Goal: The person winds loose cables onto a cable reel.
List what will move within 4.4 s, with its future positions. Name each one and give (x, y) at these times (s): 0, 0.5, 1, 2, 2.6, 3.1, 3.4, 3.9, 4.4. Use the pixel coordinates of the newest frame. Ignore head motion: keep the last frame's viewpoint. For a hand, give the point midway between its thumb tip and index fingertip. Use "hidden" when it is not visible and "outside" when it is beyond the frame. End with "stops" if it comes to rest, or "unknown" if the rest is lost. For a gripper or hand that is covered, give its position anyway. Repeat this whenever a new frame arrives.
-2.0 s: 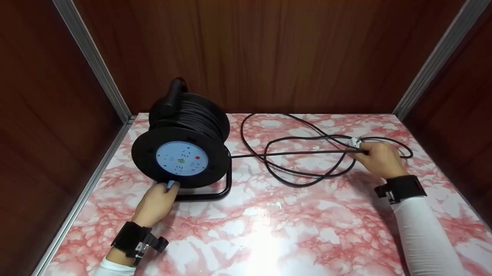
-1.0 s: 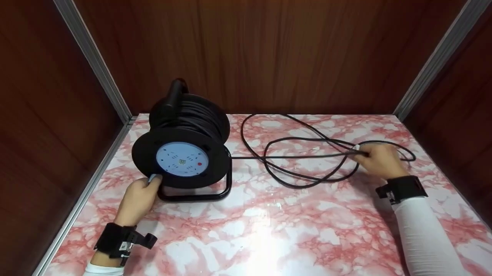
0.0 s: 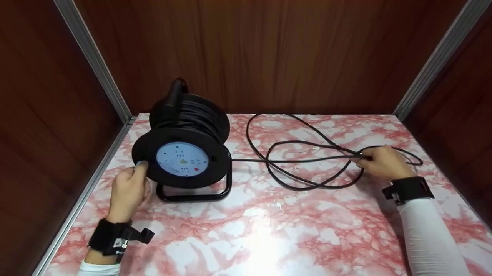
left hand: (151, 171) (146, 160) (151, 149) (166, 139) (179, 138) (197, 144) (205, 147) (223, 162) unknown
right hand: (363, 158) (356, 161) (357, 159) (353, 160) (353, 155) (352, 155) (350, 159) (349, 157) unknown

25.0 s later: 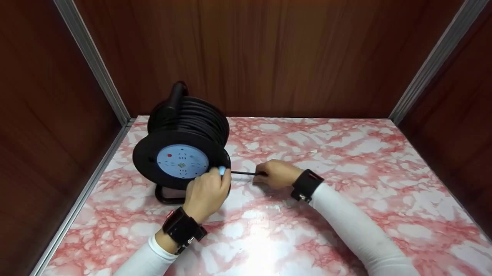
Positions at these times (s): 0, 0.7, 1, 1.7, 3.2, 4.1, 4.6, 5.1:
black power cable with white plug: (246, 173) (234, 173) (229, 173) hidden hidden (141, 128) (145, 114) (157, 104)
left hand: (227, 175) (217, 188) (212, 190) (200, 194) (156, 179) (163, 145) (183, 142) (200, 146)
right hand: (260, 178) (239, 176) (233, 177) (231, 178) stops

